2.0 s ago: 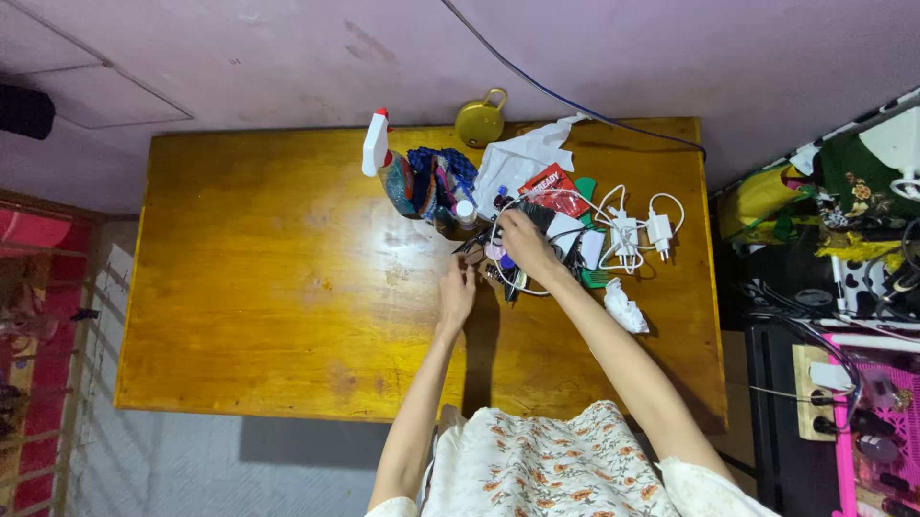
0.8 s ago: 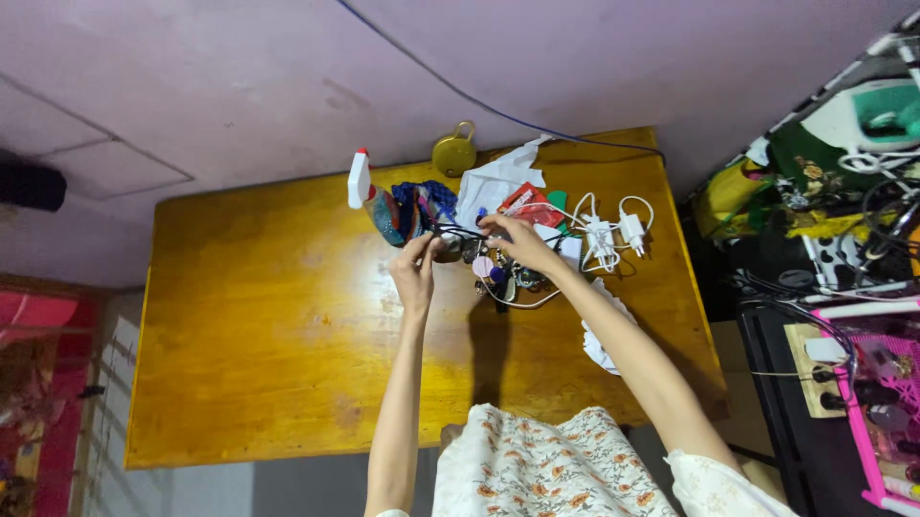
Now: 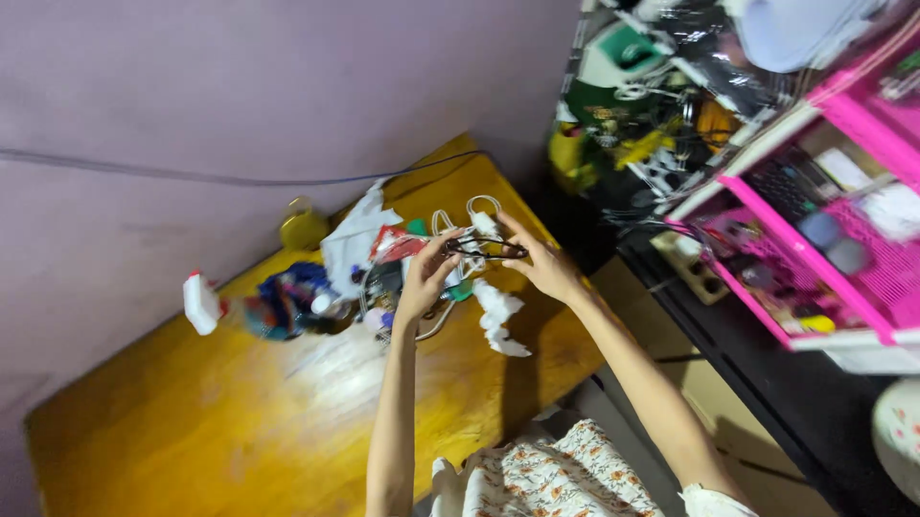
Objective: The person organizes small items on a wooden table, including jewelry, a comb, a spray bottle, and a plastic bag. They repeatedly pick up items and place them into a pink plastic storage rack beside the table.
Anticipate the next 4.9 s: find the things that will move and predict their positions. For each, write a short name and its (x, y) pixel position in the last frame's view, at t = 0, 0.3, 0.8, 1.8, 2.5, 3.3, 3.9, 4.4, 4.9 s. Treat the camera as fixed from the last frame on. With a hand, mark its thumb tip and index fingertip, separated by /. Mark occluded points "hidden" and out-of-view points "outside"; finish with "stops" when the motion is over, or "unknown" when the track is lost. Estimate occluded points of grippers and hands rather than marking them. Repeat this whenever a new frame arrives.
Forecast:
black-framed eyeglasses: (484, 248) (597, 231) (891, 163) (816, 150) hidden hidden hidden (814, 182) (814, 182)
small bottle with white cap: (325, 304) (325, 304) (325, 304) (325, 304) (325, 304) (327, 288) (370, 271) (610, 278) (817, 346)
small bottle with dark teal cap: (301, 310) (301, 310) (301, 310) (301, 310) (301, 310) (313, 298) (338, 284) (573, 268) (791, 319)
left hand: (460, 256)/(461, 230) (592, 231)/(604, 214) (812, 169)/(826, 149) (839, 154)/(850, 151) (464, 284)/(464, 277) (326, 308)/(299, 287) (352, 293)/(326, 276) (588, 286)/(574, 256) (813, 345)/(796, 311)
right hand: (505, 264)/(500, 219) (627, 252)/(635, 230) (918, 205)/outside (852, 175)/(863, 156) (471, 278)/(462, 274) (334, 298)/(316, 277) (366, 281)/(359, 257) (597, 283)/(610, 265) (810, 354)/(835, 336)

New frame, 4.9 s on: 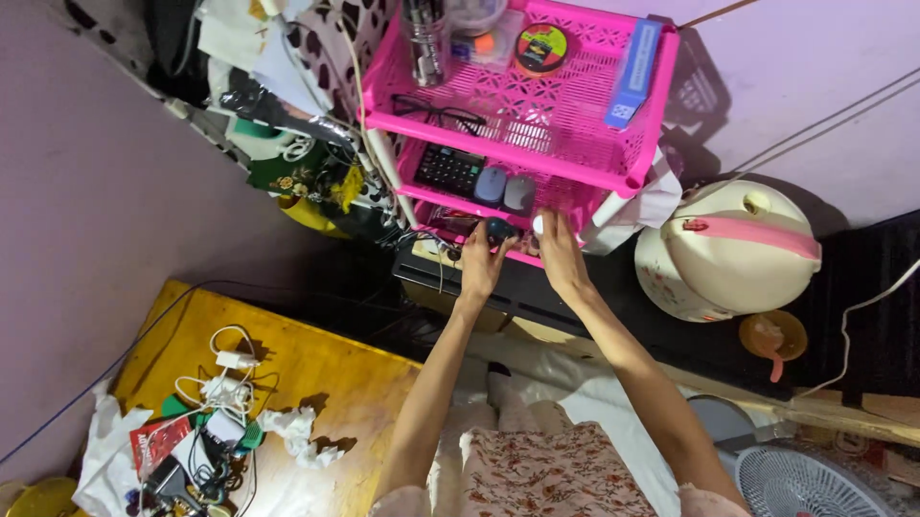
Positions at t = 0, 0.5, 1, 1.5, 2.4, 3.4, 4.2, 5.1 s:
small bottle with dark teal cap: (497, 230) (531, 186) (545, 191) (568, 209) (578, 217) stops
left hand: (520, 237)/(497, 221) (548, 200)/(525, 186) (551, 206)/(536, 188) (574, 229)/(556, 206) (571, 241)/(564, 211) (569, 242)/(576, 217) (573, 248)/(574, 215) (567, 246)/(569, 208)
right hand: (540, 234)/(539, 211) (557, 200)/(558, 199) (558, 213)/(566, 190) (577, 251)/(577, 226) (587, 264)/(582, 233) (589, 267)/(583, 239) (591, 268)/(584, 237) (579, 270)/(571, 242)

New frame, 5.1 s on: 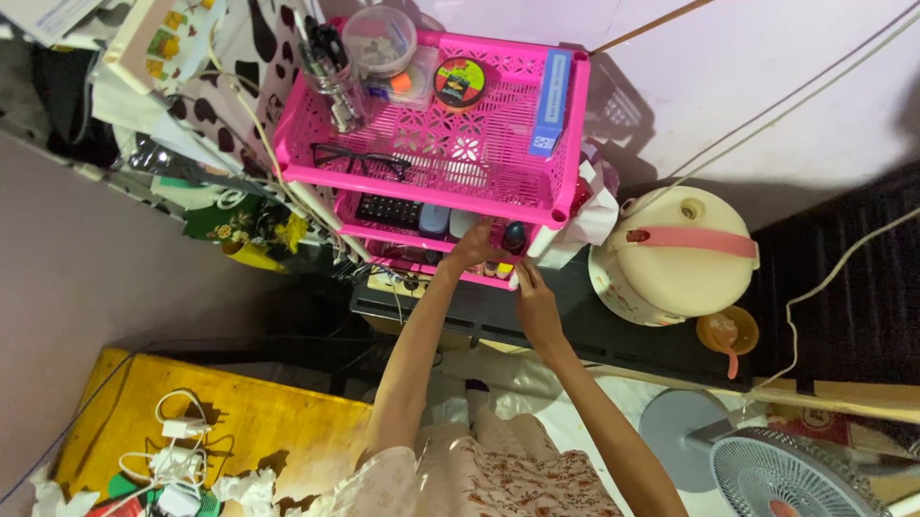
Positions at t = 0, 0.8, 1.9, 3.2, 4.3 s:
white paper card: hidden hidden outside (196, 501) outside
small white paper card: (186, 488) (186, 488) (186, 488) hidden (226, 487)
crumpled white tissue: (246, 490) (246, 490) (224, 515) outside outside
left hand: (513, 261)/(513, 223) (281, 410)/(275, 396) outside outside outside
right hand: (523, 286)/(512, 259) (291, 392)/(281, 394) (248, 497)/(211, 492) (210, 487)/(210, 477) (218, 483)/(204, 480)

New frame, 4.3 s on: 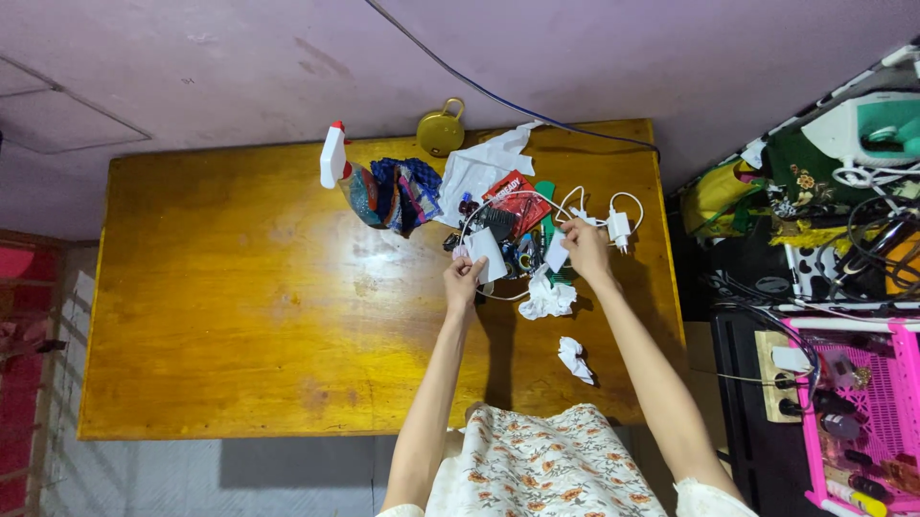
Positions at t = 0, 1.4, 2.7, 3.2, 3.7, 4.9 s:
white paper card: (484, 254) (717, 344) hidden hidden outside outside
small white paper card: (556, 251) (705, 356) hidden hidden hidden hidden
left hand: (485, 257)/(478, 265) (676, 327)/(674, 329) outside outside outside (670, 334)/(687, 316)
right hand: (558, 243)/(560, 230) (702, 346)/(704, 350) outside (879, 511)/(905, 506) (893, 513)/(889, 510) (688, 341)/(684, 327)

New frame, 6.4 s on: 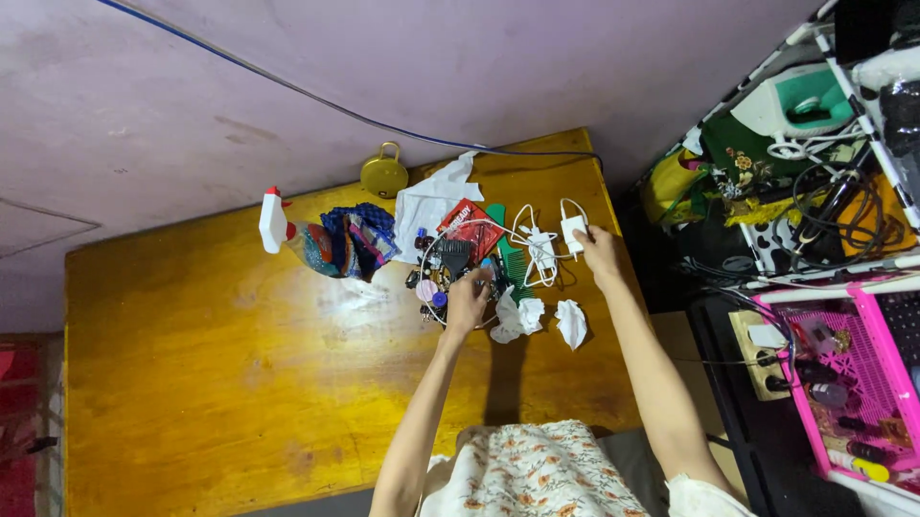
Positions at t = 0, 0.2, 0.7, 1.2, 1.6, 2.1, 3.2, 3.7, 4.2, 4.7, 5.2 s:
white charger with cable: (575, 234) (572, 238) (585, 250) (567, 258) (539, 255) (592, 216) (535, 256) (559, 235) (561, 271) (574, 274) (544, 270)
left hand: (486, 285)/(493, 276) (507, 272)/(503, 242) (514, 238)/(510, 247) (506, 232)/(505, 237) (504, 257)/(500, 265) (429, 259)/(431, 259) (483, 239)/(499, 232) (511, 262)/(492, 229) (461, 250)/(471, 254) (440, 258)/(452, 251) (465, 267)/(455, 247)
right hand: (574, 229)/(578, 227) (572, 230)/(572, 222) (581, 260)/(581, 224) (540, 252)/(553, 242) (523, 238)/(533, 221) (584, 194)/(599, 171) (512, 242)/(521, 230) (548, 212)/(549, 206) (536, 274)/(546, 262) (548, 270)/(558, 254) (526, 282)/(542, 269)

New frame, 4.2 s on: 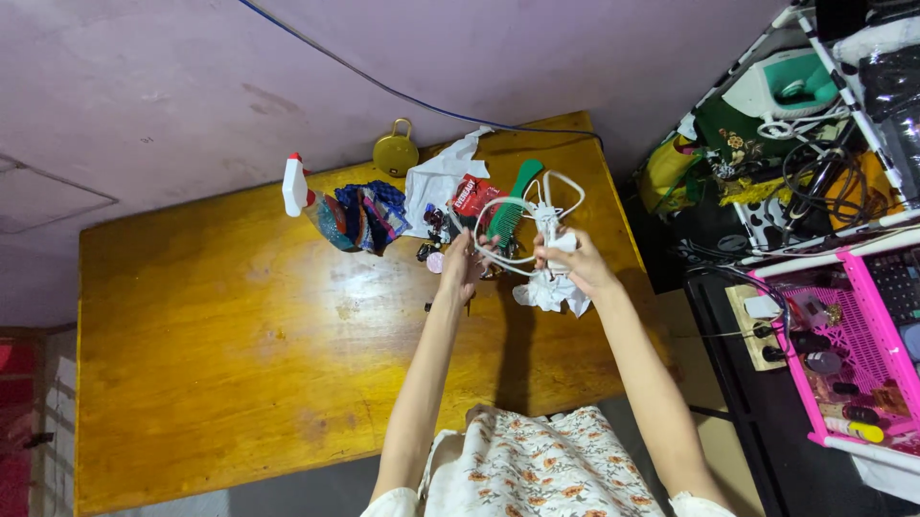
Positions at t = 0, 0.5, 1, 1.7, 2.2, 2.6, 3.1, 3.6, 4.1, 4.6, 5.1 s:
white charger with cable: (561, 250) (574, 254) (545, 249) (539, 209) (536, 198) (552, 195) (559, 194) (516, 203) (408, 194) (398, 204) (452, 207)
left hand: (464, 229)/(473, 233) (443, 237)/(455, 231) (467, 245)/(458, 226) (509, 227)/(521, 219) (522, 252)/(525, 259) (506, 266)/(505, 280) (505, 272)/(504, 282) (513, 236)/(518, 241) (424, 207)/(433, 209) (409, 217)/(418, 219) (462, 226)/(474, 230)
right hand: (536, 250)/(546, 238) (548, 248)/(559, 233) (527, 260)/(542, 248) (529, 226)/(545, 199) (529, 185)/(534, 187) (556, 176)/(550, 186) (557, 177)/(558, 182) (505, 204)/(524, 189) (524, 256)/(523, 252) (542, 228)/(547, 226) (545, 227)/(550, 238)

